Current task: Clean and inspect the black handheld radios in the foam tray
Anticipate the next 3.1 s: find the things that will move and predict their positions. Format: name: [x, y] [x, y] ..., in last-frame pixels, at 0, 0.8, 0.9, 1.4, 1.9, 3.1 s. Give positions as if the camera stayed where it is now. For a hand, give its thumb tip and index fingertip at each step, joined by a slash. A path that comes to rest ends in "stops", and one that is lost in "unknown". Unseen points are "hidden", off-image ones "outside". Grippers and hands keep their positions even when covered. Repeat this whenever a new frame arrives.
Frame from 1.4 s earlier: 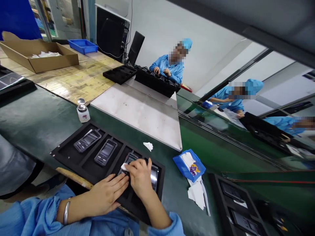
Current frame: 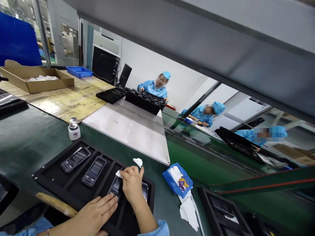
small folded white wipe: [119, 174] [117, 194] [130, 192] [140, 184] [137, 185] [143, 209]
left hand: [98, 231]/[121, 206] [101, 229]/[119, 206] [102, 229]/[118, 207] outside/[144, 222] outside/[142, 223] outside/[143, 223]
right hand: [125, 176]/[118, 174] [126, 192]/[117, 191] [137, 196]/[129, 194] [146, 186]/[139, 184] [143, 189]/[136, 188] [148, 201]/[141, 199]

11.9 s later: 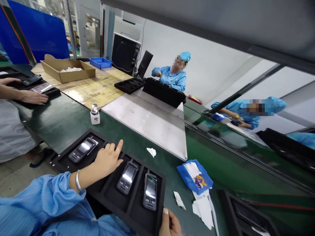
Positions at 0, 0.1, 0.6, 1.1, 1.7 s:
black handheld radio: [127, 178] [128, 180] [136, 173] [125, 189] [133, 169]
left hand: [121, 160]/[123, 142] [130, 167]/[131, 147] [134, 178]/[139, 155] [126, 197]/[129, 177] [134, 171]/[137, 151]

